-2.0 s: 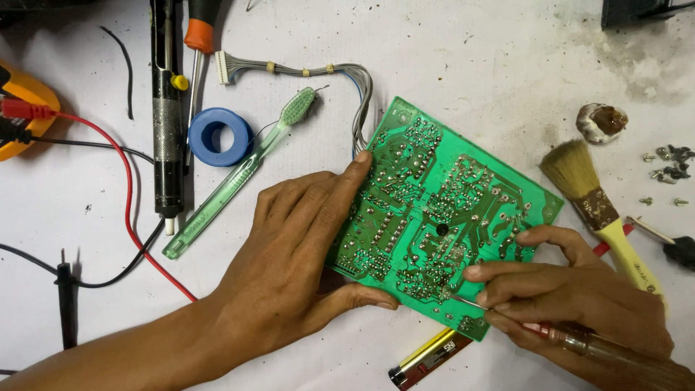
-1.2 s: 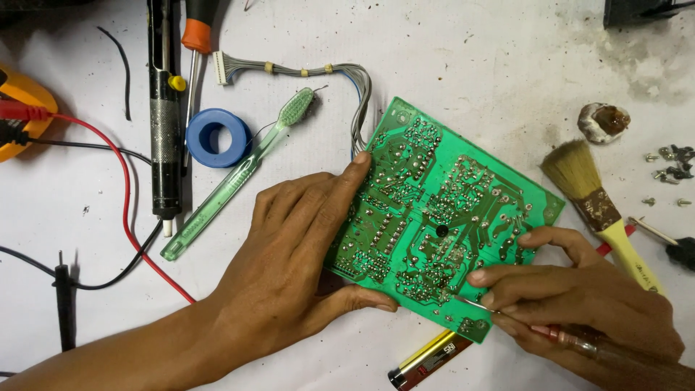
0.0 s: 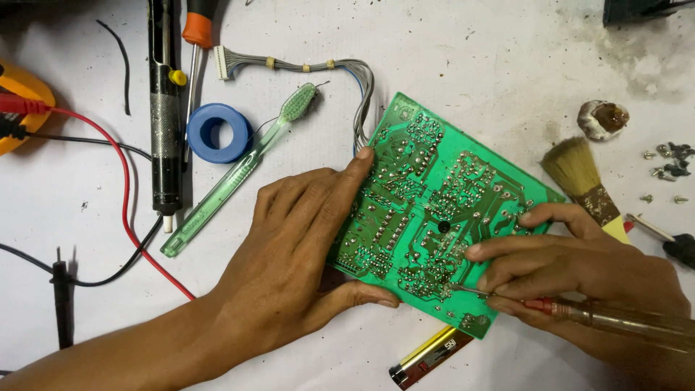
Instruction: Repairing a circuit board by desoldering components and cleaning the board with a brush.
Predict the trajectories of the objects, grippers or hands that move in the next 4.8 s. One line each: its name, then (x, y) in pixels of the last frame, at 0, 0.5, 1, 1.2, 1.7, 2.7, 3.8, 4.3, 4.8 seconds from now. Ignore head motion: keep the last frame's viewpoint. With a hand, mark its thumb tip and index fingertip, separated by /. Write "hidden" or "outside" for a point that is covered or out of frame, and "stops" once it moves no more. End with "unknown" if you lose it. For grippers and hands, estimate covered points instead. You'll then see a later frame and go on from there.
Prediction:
clear-handled tester screwdriver with red collar: (569, 312) (566, 321) (569, 310) (567, 310) (559, 321) (563, 332) (560, 334) (557, 334) (560, 312)
right hand: (500, 306)/(525, 224) (535, 287)/(528, 230) (500, 300)/(526, 225) (504, 303)/(513, 236) (480, 307)/(475, 307) (480, 310)/(500, 334) (480, 305)/(500, 335) (472, 302)/(497, 330) (487, 296)/(474, 297)

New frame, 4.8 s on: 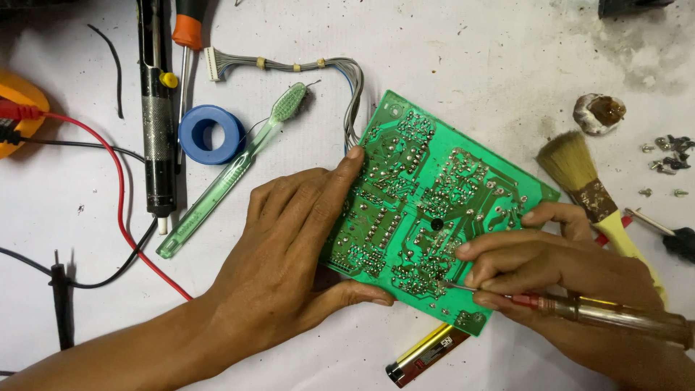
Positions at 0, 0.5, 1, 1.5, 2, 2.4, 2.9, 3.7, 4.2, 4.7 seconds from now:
clear-handled tester screwdriver with red collar: (557, 307) (580, 305) (559, 328) (549, 339) (546, 343) (564, 329) (550, 338) (566, 327) (553, 332) (559, 325)
right hand: (484, 293)/(471, 294) (497, 286)/(517, 293) (487, 310)/(489, 327) (477, 308)/(468, 315) (472, 311)/(531, 210) (479, 298)/(493, 320) (478, 314)/(480, 332) (480, 296)/(496, 316) (478, 291)/(480, 300) (473, 288)/(497, 319)

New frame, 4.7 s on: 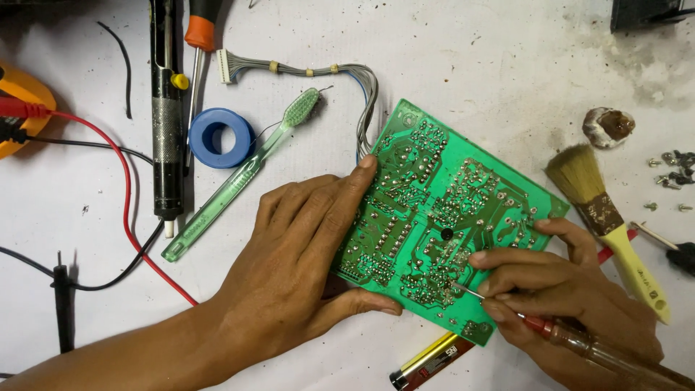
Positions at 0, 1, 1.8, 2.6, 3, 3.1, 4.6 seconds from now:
clear-handled tester screwdriver with red collar: (567, 337) (565, 329) (582, 319) (575, 319) (574, 315) (583, 313) (578, 317)
right hand: (480, 297)/(504, 329) (481, 300)/(501, 327) (495, 296)/(502, 304) (490, 304)/(486, 313) (488, 298)/(491, 310) (490, 294)/(497, 302) (493, 302)/(499, 309)

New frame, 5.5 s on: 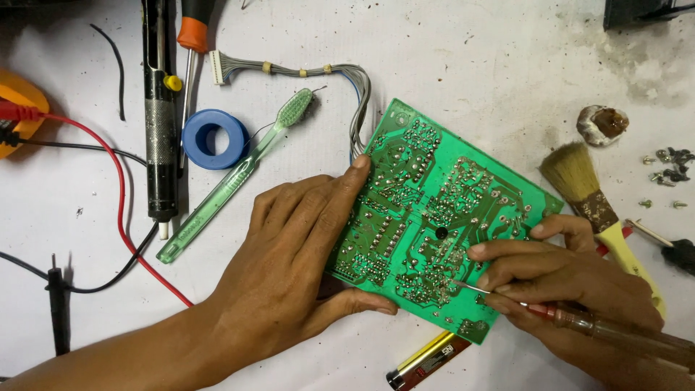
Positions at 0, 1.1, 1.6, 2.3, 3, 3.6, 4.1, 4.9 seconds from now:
green circuit board with ribbon cable: (443, 220) (443, 220) (442, 220) (442, 222) (444, 222) (442, 220) (403, 217) (438, 246)
clear-handled tester screwdriver with red collar: (569, 319) (562, 320) (564, 324) (562, 328) (577, 324) (597, 334) (633, 319) (688, 295)
yellow-handled paintbrush: (603, 220) (603, 220) (603, 220) (603, 220) (603, 220) (603, 220) (603, 220) outside
left hand: (394, 315)/(362, 166) (395, 316)/(359, 166) (396, 315)/(360, 165) (395, 317)/(359, 167) (394, 318)/(360, 167) (394, 317)/(361, 165) (367, 307)/(308, 164) (393, 335)/(351, 177)
right hand: (491, 305)/(495, 315) (475, 299)/(486, 305) (481, 304)/(485, 300) (482, 301)/(497, 309) (491, 292)/(495, 291) (522, 298)/(549, 308) outside (678, 242)/(676, 234)

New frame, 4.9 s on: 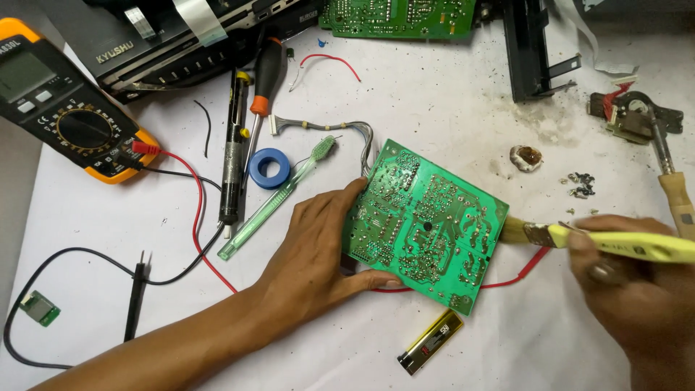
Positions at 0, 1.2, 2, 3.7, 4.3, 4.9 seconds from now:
clear-handled tester screwdriver with red collar: (603, 272) (588, 303) (550, 209) (572, 297) (518, 302) (487, 309)
yellow-handled paintbrush: (581, 238) (540, 262) (563, 191) (537, 230) stops
left hand: (398, 288)/(366, 182) (400, 286)/(373, 178) (402, 286)/(373, 177) (389, 294)/(389, 175) (403, 295)/(393, 183) (403, 295)/(386, 174)
right hand: (587, 234)/(587, 230) (525, 247)/(528, 231) (522, 196)/(531, 181) (559, 293)/(522, 290) (482, 288)/(477, 283) (463, 304)/(462, 288)

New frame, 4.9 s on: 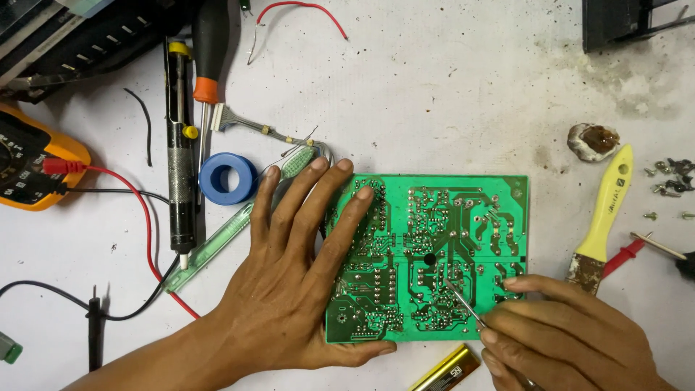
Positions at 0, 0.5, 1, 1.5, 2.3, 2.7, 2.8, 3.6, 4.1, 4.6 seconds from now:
clear-handled tester screwdriver with red collar: (515, 367) (506, 361) (491, 356) (492, 351) (476, 352) (469, 349) (472, 338) (471, 343) stops
right hand: (482, 354)/(481, 334) (476, 343)/(483, 344) (483, 348)/(474, 336) (476, 354)/(473, 340) (481, 379)/(460, 343) (470, 370)/(457, 339) (460, 356)/(461, 336) (479, 370)/(458, 339) (488, 364)/(460, 336) (489, 368)/(461, 338)

